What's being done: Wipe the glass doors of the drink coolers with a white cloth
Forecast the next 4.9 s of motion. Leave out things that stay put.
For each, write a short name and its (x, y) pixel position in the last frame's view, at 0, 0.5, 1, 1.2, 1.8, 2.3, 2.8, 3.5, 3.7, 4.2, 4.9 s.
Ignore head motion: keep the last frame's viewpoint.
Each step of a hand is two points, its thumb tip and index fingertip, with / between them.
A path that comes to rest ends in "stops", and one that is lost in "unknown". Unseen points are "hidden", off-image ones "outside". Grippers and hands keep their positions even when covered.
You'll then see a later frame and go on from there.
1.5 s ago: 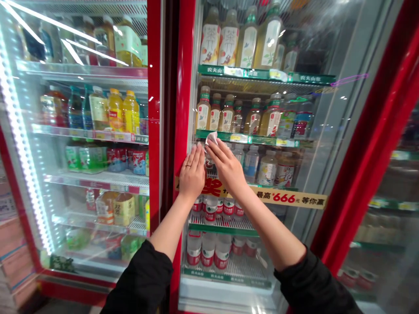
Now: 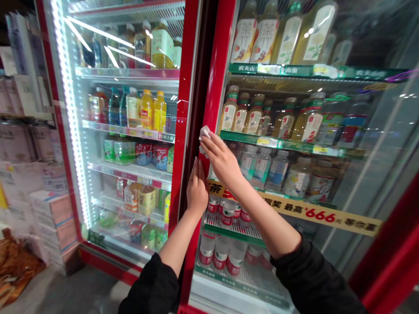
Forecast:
white cloth: (205, 135) (203, 147) (207, 142) (208, 154) (226, 150) (218, 142) (231, 146) (232, 162) (246, 160) (245, 161) (246, 146)
left hand: (201, 178)/(200, 162) (202, 190)/(200, 172) (199, 190)/(199, 174) (198, 190)/(199, 173) (202, 189)/(201, 171) (201, 189)/(200, 172) (209, 186)/(210, 169) (225, 164)/(232, 157) (237, 174)/(254, 162) (235, 171)/(256, 157) (235, 159)/(257, 147)
right hand: (209, 153)/(196, 141) (206, 166)/(194, 153) (210, 160)/(197, 147) (214, 172)/(202, 161) (230, 169)/(215, 155) (222, 161)/(209, 150) (239, 167)/(222, 149) (267, 183)/(267, 165) (267, 184)/(267, 167) (266, 184)/(273, 170) (267, 184)/(277, 171)

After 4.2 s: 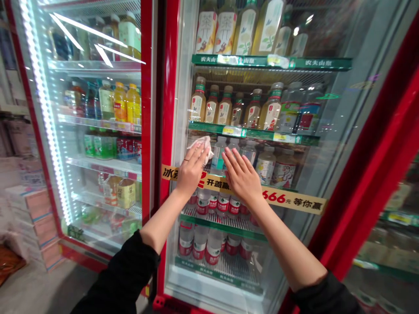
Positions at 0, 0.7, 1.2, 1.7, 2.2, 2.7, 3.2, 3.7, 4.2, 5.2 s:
white cloth: (202, 147) (203, 133) (190, 132) (197, 143) (205, 153) (202, 151) (213, 148) (223, 154) (225, 154) (244, 153)
left hand: (196, 158)/(209, 142) (195, 147)/(212, 133) (190, 147)/(203, 132) (191, 157)/(208, 142) (199, 167)/(216, 151) (198, 165)/(212, 148) (207, 161)/(223, 146) (215, 169)/(232, 154) (220, 169)/(235, 153) (237, 170)/(253, 153)
right hand: (226, 171)/(224, 154) (226, 170)/(226, 155) (228, 170)/(226, 155) (226, 170)/(233, 155) (228, 170)/(238, 155) (238, 174)/(249, 161) (249, 174)/(261, 163) (249, 176)/(256, 164) (248, 177)/(257, 165) (275, 182)/(292, 169)

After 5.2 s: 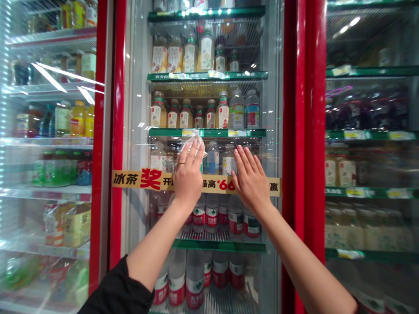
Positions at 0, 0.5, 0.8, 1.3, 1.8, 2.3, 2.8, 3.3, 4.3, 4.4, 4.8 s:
white cloth: (196, 145) (202, 144) (213, 136) (230, 139) (240, 147) (237, 149) (233, 151) (227, 151) (253, 145) (266, 154) (266, 147)
left hand: (193, 164)/(205, 144) (200, 165)/(213, 141) (205, 155)/(222, 137) (219, 156)/(239, 140) (229, 166)/(250, 148) (228, 167)/(244, 150) (221, 169)/(241, 150) (217, 170)/(238, 151) (245, 162)/(266, 143) (256, 169)/(279, 155) (262, 163)/(278, 148)
right hand: (232, 170)/(237, 150) (231, 171)/(237, 150) (233, 172)/(238, 151) (236, 175)/(252, 155) (237, 176)/(251, 155) (238, 176)/(251, 155) (239, 177)/(252, 156) (267, 168)/(264, 146) (290, 170)/(304, 143) (290, 169)/(302, 144) (295, 170)/(306, 145)

